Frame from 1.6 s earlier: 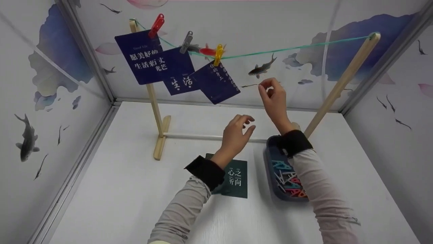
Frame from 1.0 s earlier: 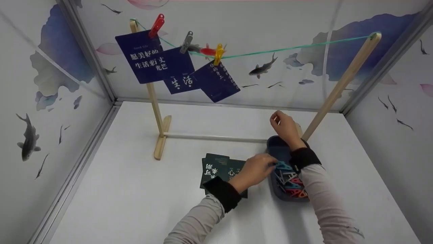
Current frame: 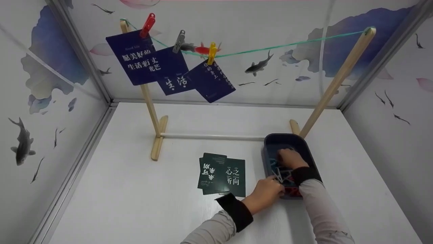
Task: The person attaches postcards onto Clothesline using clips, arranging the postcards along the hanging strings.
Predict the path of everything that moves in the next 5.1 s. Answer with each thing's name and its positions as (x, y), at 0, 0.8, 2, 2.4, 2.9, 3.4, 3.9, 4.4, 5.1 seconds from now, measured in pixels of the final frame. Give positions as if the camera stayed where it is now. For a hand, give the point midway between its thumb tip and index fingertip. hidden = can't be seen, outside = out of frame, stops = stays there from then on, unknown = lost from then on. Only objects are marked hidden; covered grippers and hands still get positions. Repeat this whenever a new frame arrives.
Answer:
green postcard reading 未来可期: (211, 174) (211, 174) (210, 174) (211, 167) (221, 163) (229, 154) (233, 133) (236, 123) (242, 99)
light blue clip: (278, 154) (273, 141) (242, 131) (242, 128) (243, 126) (243, 123) (248, 115) (250, 94) (252, 66)
left hand: (286, 192) (256, 171) (212, 177) (207, 172) (214, 153) (222, 138) (225, 132) (226, 117) (230, 90)
right hand: (282, 161) (275, 137) (243, 133) (245, 132) (245, 129) (245, 125) (248, 116) (253, 90) (258, 59)

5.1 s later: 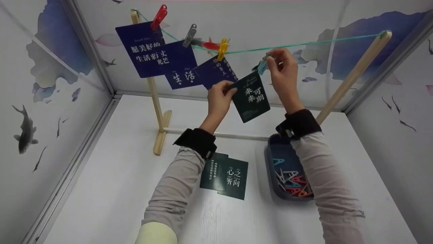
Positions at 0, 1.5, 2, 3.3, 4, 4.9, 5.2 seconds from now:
green postcard reading 未来可期: (250, 97) (249, 78) (248, 78) (245, 77) stops
light blue clip: (263, 64) (254, 47) stops
left hand: (239, 88) (235, 68) (231, 72) (274, 147) (291, 195) (291, 194) (290, 188)
right hand: (270, 57) (259, 39) (259, 41) (284, 96) (280, 151) (276, 159) (278, 153)

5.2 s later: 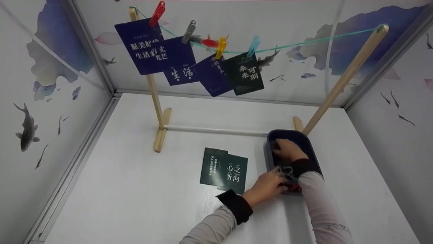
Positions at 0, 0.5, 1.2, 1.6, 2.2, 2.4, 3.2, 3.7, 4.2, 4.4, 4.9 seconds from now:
green postcard with small text: (214, 167) (214, 167) (214, 167) (215, 167) (215, 169) (214, 170) (214, 155) (224, 147) (228, 137) (232, 135) (240, 125)
light blue clip: hidden (281, 131) (263, 121) (259, 121) (253, 119) (252, 120) (252, 120) (253, 120) (259, 115) (260, 114) (265, 112)
left hand: (289, 184) (280, 177) (241, 166) (213, 170) (209, 176) (207, 177) (213, 153) (216, 137) (215, 124) (222, 121) (230, 115)
right hand: (277, 149) (281, 134) (262, 121) (260, 115) (257, 113) (256, 113) (255, 114) (256, 113) (259, 109) (260, 108) (265, 105)

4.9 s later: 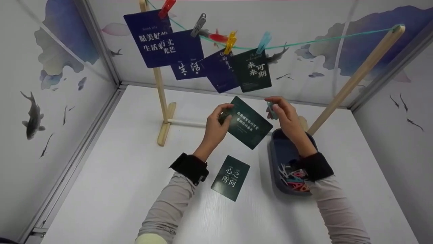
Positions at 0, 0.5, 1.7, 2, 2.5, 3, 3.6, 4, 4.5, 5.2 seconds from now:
green postcard with small text: (246, 123) (274, 109) (286, 72) (288, 72) (287, 70) (284, 73) stops
light blue clip: (272, 110) (292, 79) (297, 41) (297, 42) (297, 42) (296, 47) stops
left hand: (236, 112) (261, 98) (275, 62) (275, 61) (273, 70) (274, 104) (290, 156) (289, 178) (287, 189) (282, 184)
right hand: (272, 103) (297, 74) (305, 30) (303, 33) (306, 32) (313, 32) (307, 86) (296, 114) (282, 156) (279, 166)

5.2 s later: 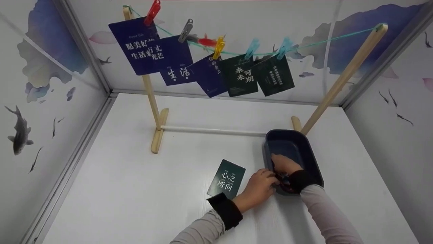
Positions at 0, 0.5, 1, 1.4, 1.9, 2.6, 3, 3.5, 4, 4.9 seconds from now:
green postcard reading 心之所向: (227, 180) (227, 180) (227, 180) (228, 183) (229, 181) (249, 146) (271, 122) (302, 87) (307, 75) (307, 75)
gray clip: hidden hidden hidden (263, 143) (256, 146) (283, 116) (313, 93) (340, 43) (334, 33) (329, 35)
left hand: (278, 185) (253, 174) (225, 172) (227, 182) (226, 181) (241, 149) (259, 129) (288, 100) (298, 88) (303, 88)
right hand: (275, 168) (277, 164) (279, 151) (263, 144) (253, 141) (279, 115) (310, 91) (348, 35) (342, 22) (336, 24)

